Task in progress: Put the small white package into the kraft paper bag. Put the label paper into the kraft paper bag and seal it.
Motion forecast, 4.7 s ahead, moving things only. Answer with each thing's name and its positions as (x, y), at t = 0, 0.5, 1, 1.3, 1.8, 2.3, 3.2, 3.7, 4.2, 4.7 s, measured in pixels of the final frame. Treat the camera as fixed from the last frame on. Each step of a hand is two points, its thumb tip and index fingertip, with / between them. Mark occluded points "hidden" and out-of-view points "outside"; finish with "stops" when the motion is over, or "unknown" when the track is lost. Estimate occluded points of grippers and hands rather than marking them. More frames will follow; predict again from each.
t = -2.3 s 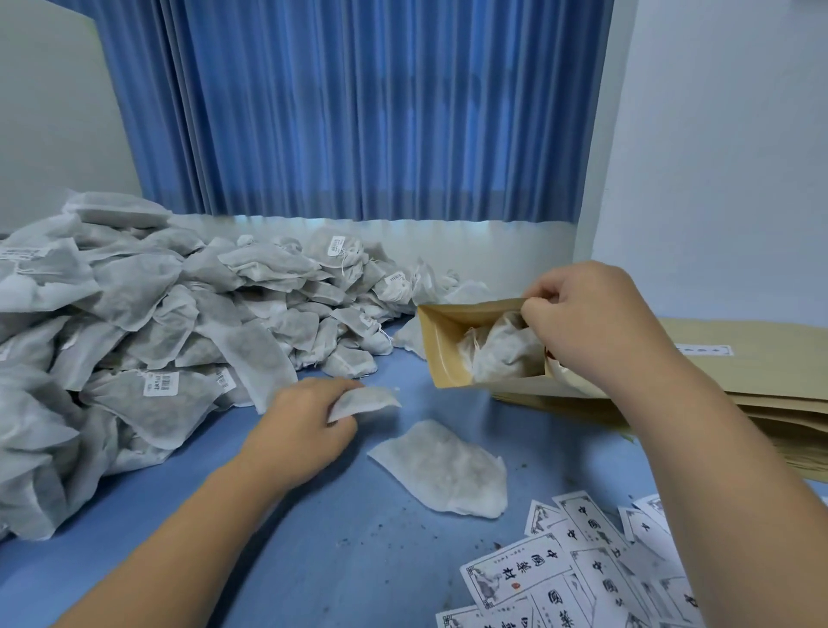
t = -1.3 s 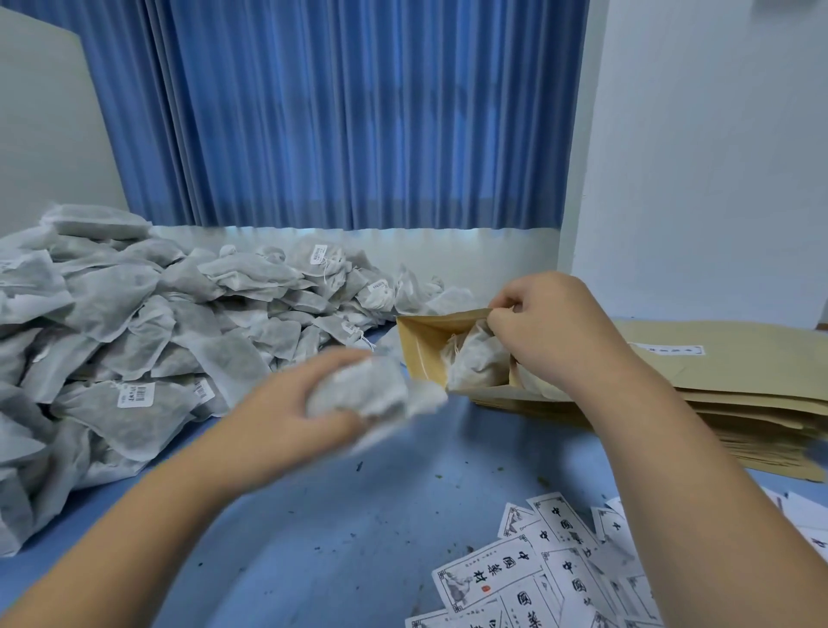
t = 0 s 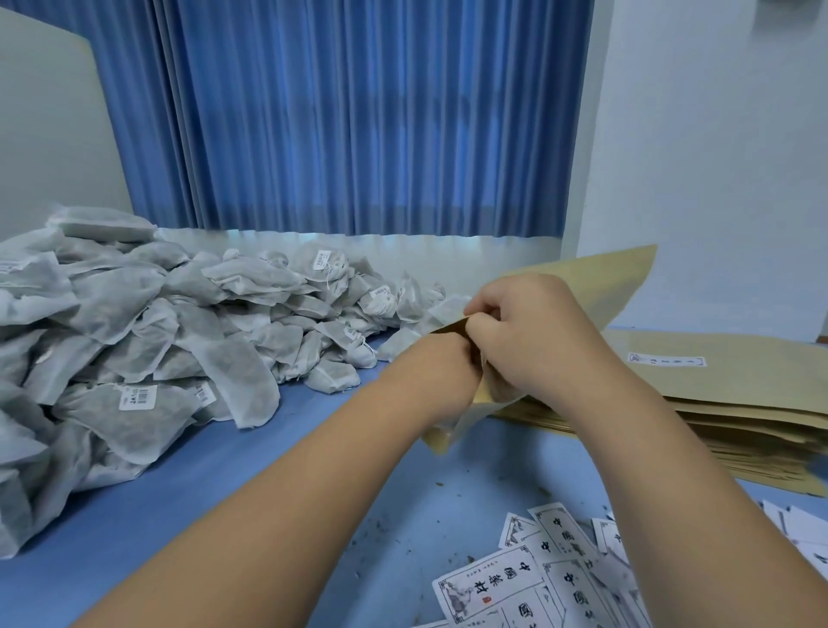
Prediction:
kraft paper bag: (556, 317) (449, 331) (443, 375) (443, 375) (479, 368) (441, 351) (497, 367) (492, 351) (483, 336) (442, 493)
long white sachet: (237, 372) (237, 372) (244, 365) (257, 384) (399, 352) hidden hidden hidden hidden hidden
printed white label paper: (489, 581) (489, 581) (489, 581) (489, 581) (489, 581) (489, 581) (479, 511) (474, 517) (469, 523) (462, 530)
left hand: (466, 375)/(471, 380) (463, 359)/(484, 384) (276, 406)/(257, 382) (282, 388)/(269, 397) (412, 353)/(405, 349) (482, 369)/(486, 366) (479, 511)/(466, 505) (518, 380)/(513, 384) (461, 372)/(465, 328) (373, 469)/(386, 389)
right hand: (483, 317)/(466, 326) (482, 302)/(464, 301) (460, 332)/(449, 330) (459, 332)/(440, 327) (476, 317)/(455, 314) (472, 311)/(452, 304) (530, 312)/(504, 309) (513, 317)/(491, 314) (505, 268)/(470, 270) (453, 402)/(416, 394)

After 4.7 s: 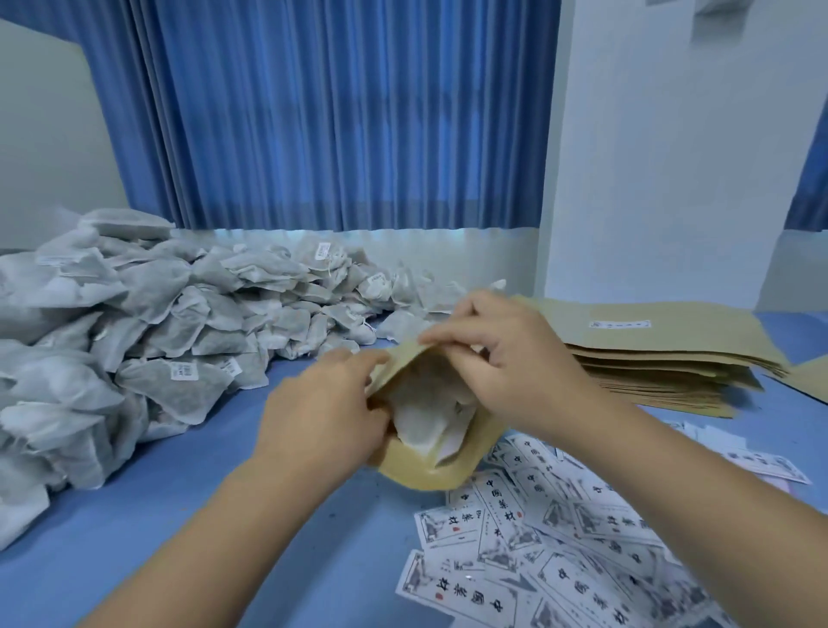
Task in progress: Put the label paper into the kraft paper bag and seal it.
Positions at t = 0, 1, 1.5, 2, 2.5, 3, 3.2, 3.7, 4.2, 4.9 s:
kraft paper bag: (437, 408) (473, 444) (468, 444) (468, 449) (480, 442) (451, 448) (439, 459) (442, 462) (439, 464) (448, 467)
printed white label paper: (453, 434) (465, 536) (465, 529) (428, 526) hidden hidden hidden hidden hidden hidden
left hand: (386, 397)/(393, 340) (442, 489)/(424, 413) (415, 486)/(417, 411) (401, 478)/(439, 414) (428, 449)/(463, 388) (406, 473)/(441, 417) (381, 565)/(445, 504) (432, 585)/(460, 523) (341, 538)/(341, 543) (329, 565)/(339, 567)
right hand: (443, 341)/(416, 336) (509, 500)/(453, 470) (510, 516)/(481, 493) (399, 577)/(426, 487) (417, 491)/(406, 437) (492, 574)/(498, 556) (524, 568)/(497, 515) (525, 602)/(546, 599) (547, 549)/(549, 548) (573, 531)/(553, 531)

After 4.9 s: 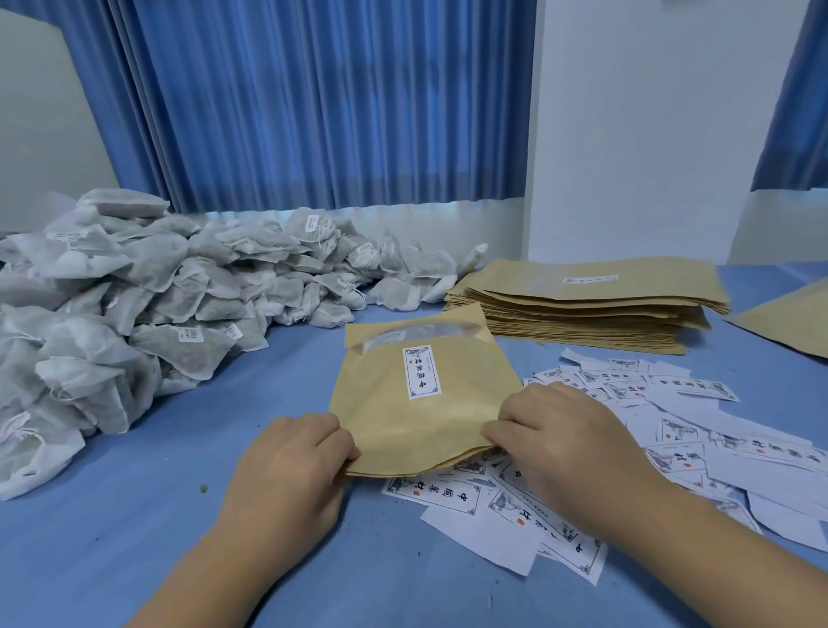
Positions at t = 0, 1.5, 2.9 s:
kraft paper bag: (422, 392) (439, 378) outside
left hand: (325, 473)/(333, 472) (428, 426)/(442, 418) outside
right hand: (526, 438)/(508, 437) (498, 407)/(469, 376) outside

